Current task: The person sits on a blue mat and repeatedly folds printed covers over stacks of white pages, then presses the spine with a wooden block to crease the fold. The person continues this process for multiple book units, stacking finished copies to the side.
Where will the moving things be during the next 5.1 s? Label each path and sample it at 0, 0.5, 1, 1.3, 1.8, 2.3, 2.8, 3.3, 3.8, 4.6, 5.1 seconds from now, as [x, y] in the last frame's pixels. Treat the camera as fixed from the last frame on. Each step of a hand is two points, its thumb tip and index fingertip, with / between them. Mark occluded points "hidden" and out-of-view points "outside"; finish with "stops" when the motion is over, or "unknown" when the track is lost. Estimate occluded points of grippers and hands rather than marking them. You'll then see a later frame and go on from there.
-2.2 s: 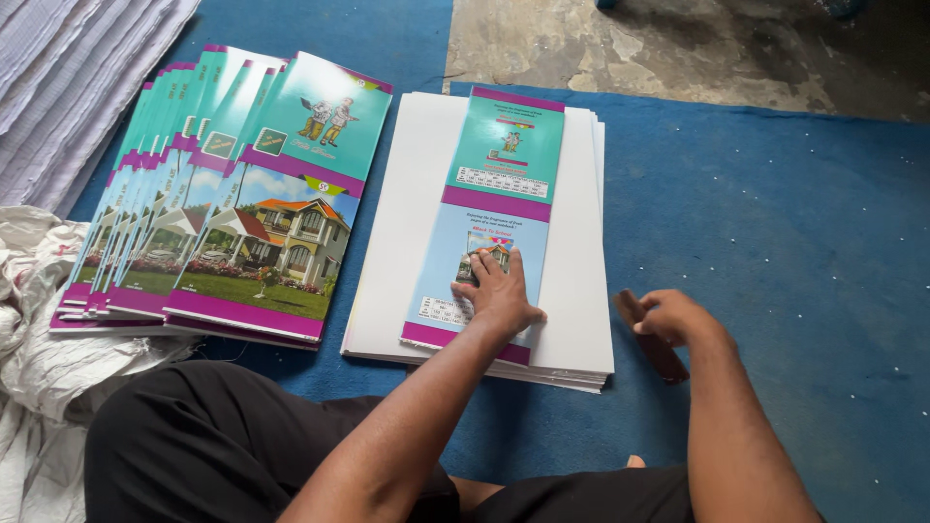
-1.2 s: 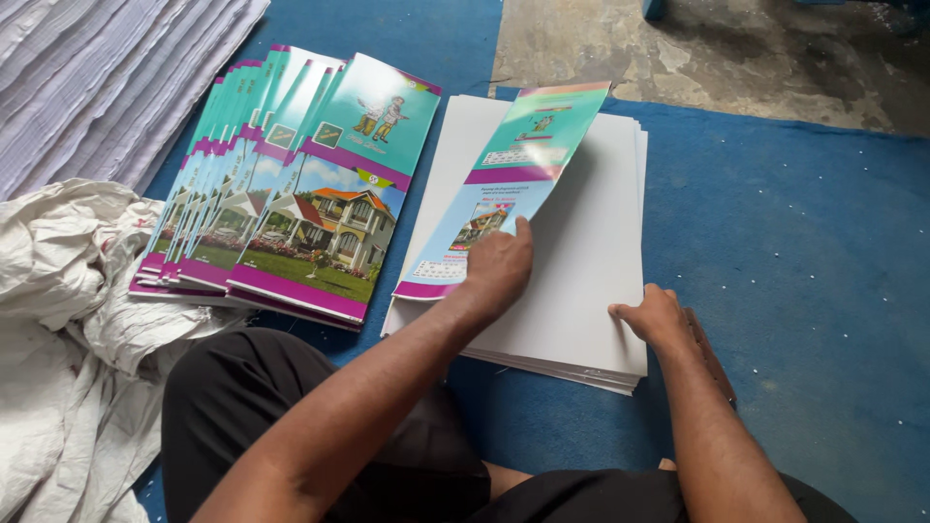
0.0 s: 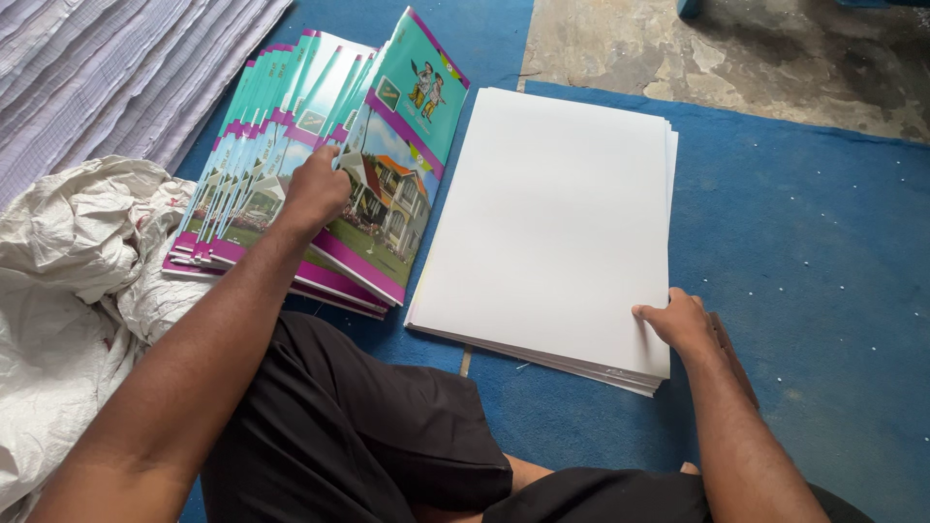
folded teal and purple printed cover: [397, 148] [383, 161] stops
printed cover sheet with white back: [552, 225] [552, 225] [551, 227] [557, 222] [573, 223] [591, 229] [604, 239] [596, 236] [608, 220] [574, 198] [560, 197]
left hand: [338, 178]/[336, 152] [311, 202]/[299, 176] [345, 193]/[322, 160] [388, 192]/[381, 165] [453, 239]/[433, 243] [469, 269]/[459, 246] [485, 282]/[476, 257] [492, 285]/[484, 259] [486, 282]/[484, 276] [512, 244]/[513, 258] [507, 251]/[508, 259]
right hand: [636, 310]/[661, 301] [622, 306]/[659, 304] [615, 309]/[677, 295] [648, 282]/[673, 280] [674, 276]/[689, 272] [687, 287]/[708, 266] [697, 270]/[719, 243] [603, 239]/[640, 216] [588, 259]/[598, 218] [529, 273]/[531, 238] [547, 232]/[551, 208]

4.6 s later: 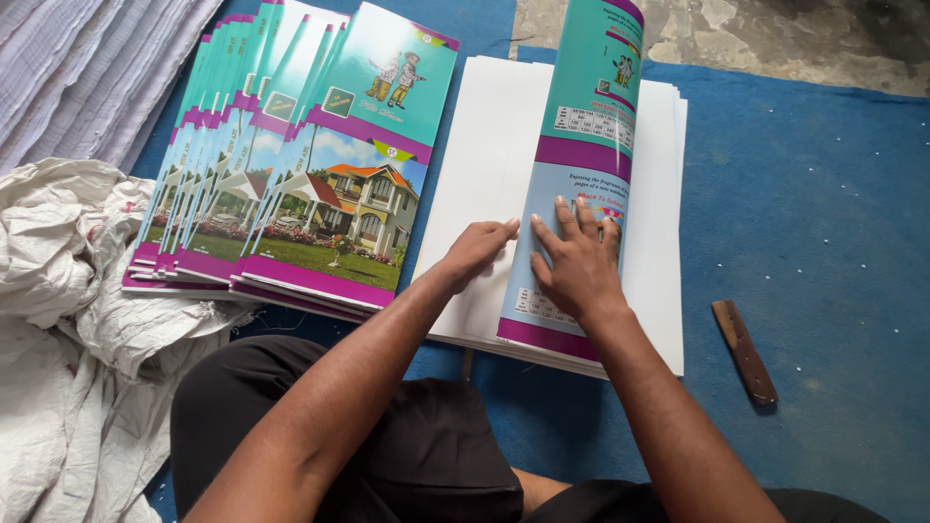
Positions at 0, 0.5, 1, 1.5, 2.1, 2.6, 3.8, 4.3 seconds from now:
printed cover sheet with white back: [581, 171] [565, 170] [566, 180] [563, 187] stops
left hand: [514, 225]/[514, 239] [509, 232]/[510, 241] [510, 242]/[489, 227] [499, 249]/[478, 230] [481, 240]/[479, 230] [482, 241]/[484, 218] [526, 259]/[541, 201] [537, 248]/[540, 202]
right hand: [535, 257]/[535, 218] [554, 212]/[556, 185] [560, 207]/[591, 165] [550, 214]/[580, 174] [546, 217]/[575, 177] [545, 218]/[573, 180] [556, 218]/[584, 180] [559, 219]/[583, 189]

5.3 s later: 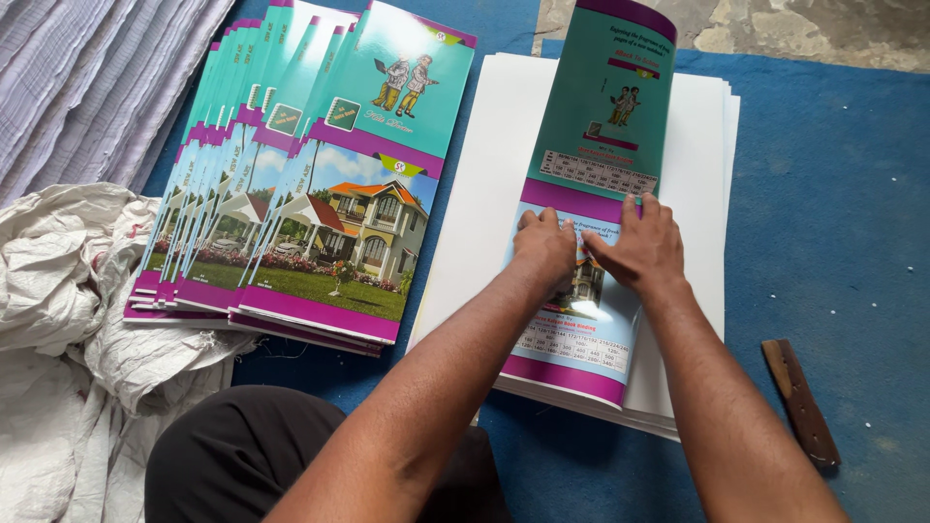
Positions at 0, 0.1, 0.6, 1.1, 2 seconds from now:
dark brown wooden block: [801, 404] [801, 404] [798, 401] [795, 398] [735, 269]
left hand: [554, 285]/[565, 220] [553, 287]/[563, 222] [545, 293]/[565, 221] [553, 278]/[587, 236] [567, 273]/[585, 248]
right hand: [584, 234]/[634, 198] [591, 236]/[634, 200] [666, 265]/[672, 240] [773, 369]/[805, 356] [742, 286]/[744, 261]

